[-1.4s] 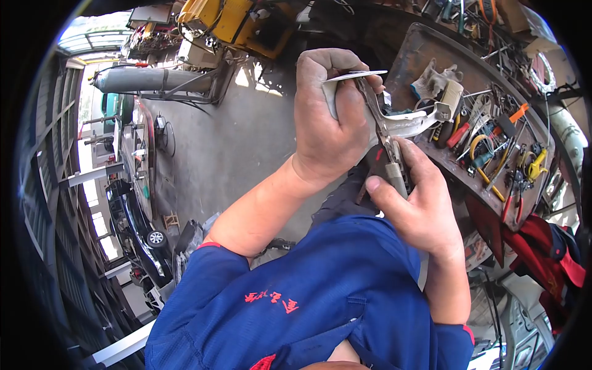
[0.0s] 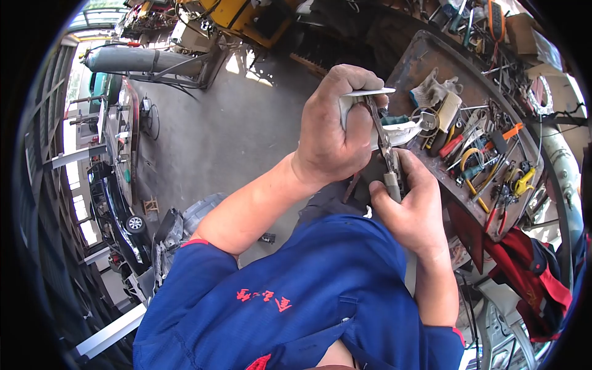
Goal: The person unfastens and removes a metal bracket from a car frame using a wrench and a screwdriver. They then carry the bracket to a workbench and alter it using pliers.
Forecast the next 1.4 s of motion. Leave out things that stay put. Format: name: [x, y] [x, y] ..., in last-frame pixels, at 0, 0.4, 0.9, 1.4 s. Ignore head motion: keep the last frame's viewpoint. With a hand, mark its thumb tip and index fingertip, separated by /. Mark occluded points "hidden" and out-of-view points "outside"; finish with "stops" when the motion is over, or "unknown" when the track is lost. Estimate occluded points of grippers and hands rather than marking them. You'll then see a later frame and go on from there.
white metal bracket: [370, 122] [375, 120] [373, 136] [369, 119]
metal cutting pliers: [387, 155] [395, 156] [389, 147] [392, 134]
left hand: [356, 104]/[375, 84] [373, 121]/[380, 67] [370, 109]/[384, 89] [366, 96]/[385, 87]
right hand: [380, 183]/[386, 161] [386, 177]/[395, 152] [387, 170]/[395, 158] [393, 159]/[399, 147]

